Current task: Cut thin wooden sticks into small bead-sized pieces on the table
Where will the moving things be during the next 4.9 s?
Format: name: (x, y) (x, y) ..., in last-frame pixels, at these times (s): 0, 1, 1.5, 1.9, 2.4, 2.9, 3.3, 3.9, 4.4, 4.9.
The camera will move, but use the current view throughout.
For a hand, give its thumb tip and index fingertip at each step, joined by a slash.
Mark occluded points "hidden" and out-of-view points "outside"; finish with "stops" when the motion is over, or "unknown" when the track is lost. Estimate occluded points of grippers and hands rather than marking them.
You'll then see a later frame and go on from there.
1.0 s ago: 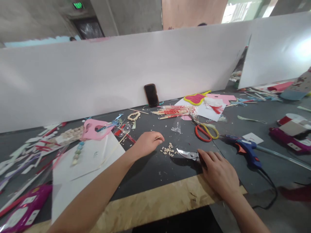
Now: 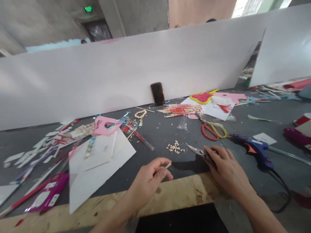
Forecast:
pruning shears with red and white handles: (203, 153) (188, 165) (187, 167) (188, 166) (184, 168) (183, 169) (186, 171) (187, 171) stops
thin wooden stick: (167, 167) (163, 164) (163, 165) (163, 165) (164, 166) (166, 170) (167, 173) (169, 174) stops
left hand: (168, 168)/(172, 165) (163, 164)/(167, 167) (163, 164)/(167, 167) (164, 164)/(168, 167) (166, 165)/(169, 173) (169, 169)/(172, 174) (170, 171)/(174, 180) (173, 174)/(174, 177) (172, 174)/(174, 184) (173, 174)/(176, 184)
right hand: (207, 158)/(203, 147) (197, 169)/(185, 151) (199, 173)/(186, 156) (203, 174)/(187, 156) (199, 173)/(184, 157) (200, 175)/(183, 158) (197, 174)/(186, 157) (199, 176)/(187, 162) (199, 177)/(186, 158) (196, 174)/(186, 163)

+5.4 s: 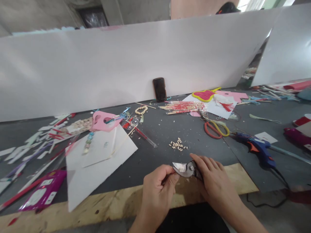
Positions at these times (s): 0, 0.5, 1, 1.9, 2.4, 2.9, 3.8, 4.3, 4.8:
pruning shears with red and white handles: (192, 169) (192, 171) (191, 168) (191, 166) (191, 167) (191, 165) (190, 167) (193, 166) (194, 149)
thin wooden stick: (174, 171) (174, 172) (175, 169) (174, 167) (175, 168) (175, 164) (173, 168) (173, 163) (166, 163)
left hand: (177, 171)/(179, 179) (177, 171)/(181, 184) (175, 169)/(178, 179) (174, 167)/(177, 177) (179, 169)/(184, 179) (173, 165)/(177, 171) (175, 166)/(179, 180) (173, 162)/(178, 174) (168, 163)/(170, 171)
right hand: (203, 174)/(190, 156) (203, 173)/(189, 156) (203, 175)/(189, 161) (202, 172)/(189, 154) (203, 171)/(189, 160) (202, 172)/(187, 159) (203, 171)/(188, 159) (194, 169)/(187, 165) (198, 155)/(199, 134)

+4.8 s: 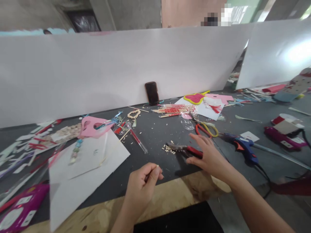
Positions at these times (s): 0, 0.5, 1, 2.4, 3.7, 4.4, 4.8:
thin wooden stick: (157, 167) (170, 175) (175, 181) (174, 180) (173, 175) (173, 179) (173, 175)
left hand: (160, 167)/(162, 175) (184, 180)/(184, 173) (184, 181)/(185, 182) (189, 182)/(189, 177) (186, 175)/(182, 175) (179, 165)/(181, 174) (190, 182)/(182, 176)
right hand: (189, 156)/(190, 136) (184, 169)/(198, 151) (197, 165)/(201, 152) (188, 172)/(198, 178) (182, 170)/(187, 172) (180, 170)/(186, 172) (179, 172)/(185, 171)

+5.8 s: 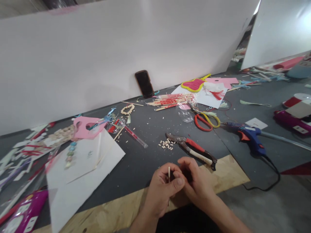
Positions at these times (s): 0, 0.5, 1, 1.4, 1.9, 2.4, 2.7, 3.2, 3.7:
pruning shears with red and white handles: (190, 147) (186, 145) (189, 141) (210, 138) (208, 140) (209, 141) (208, 141) (194, 148) (184, 156)
thin wooden stick: (169, 178) (152, 173) hidden hidden hidden hidden hidden (187, 166) (175, 171)
left hand: (184, 175)/(179, 175) (164, 169)/(165, 169) (130, 134)/(133, 134) (136, 125)/(134, 127) (143, 126)/(145, 128) (165, 132)/(169, 133) (170, 136)/(173, 139) (203, 168)/(204, 164) (187, 167)/(188, 178)
right hand: (179, 171)/(179, 164) (194, 153)/(193, 144) (196, 152)/(196, 148) (215, 149)/(215, 146) (214, 149)/(214, 147) (214, 149)/(214, 147) (213, 149)/(214, 148) (205, 165)/(204, 160) (191, 172)/(193, 161)

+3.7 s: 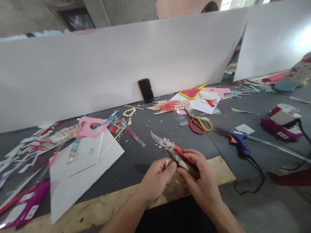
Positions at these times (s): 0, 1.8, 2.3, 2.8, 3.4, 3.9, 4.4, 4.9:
pruning shears with red and white handles: (176, 153) (167, 167) (168, 164) (180, 160) (173, 169) (170, 170) (170, 166) (172, 165)
thin wooden stick: (167, 164) hidden hidden (153, 161) (150, 158) stops
right hand: (181, 166)/(183, 156) (165, 201)/(164, 182) (165, 198)/(165, 185) (182, 177)/(175, 173) (179, 196)/(173, 190) (178, 198)/(171, 189) (180, 188)/(174, 181) (182, 185)/(171, 172)

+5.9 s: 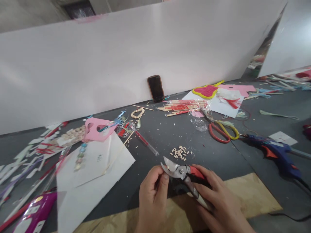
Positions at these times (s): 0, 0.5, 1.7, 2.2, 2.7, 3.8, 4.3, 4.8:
pruning shears with red and white handles: (189, 175) (190, 176) hidden hidden hidden (251, 158) stops
wooden bead ring ornament with green tassel: (138, 113) (138, 113) (141, 112) (140, 109) (140, 107) (158, 124) (157, 126) (154, 128)
thin wooden stick: (143, 107) (143, 107) (143, 107) (143, 107) (145, 111) (158, 129) stops
left hand: (168, 171)/(172, 178) (168, 173)/(173, 175) (142, 115)/(140, 113) (142, 111)/(140, 112) (143, 106)/(141, 109) (158, 129)/(158, 130) (156, 131)/(157, 131) (144, 130)/(146, 128)

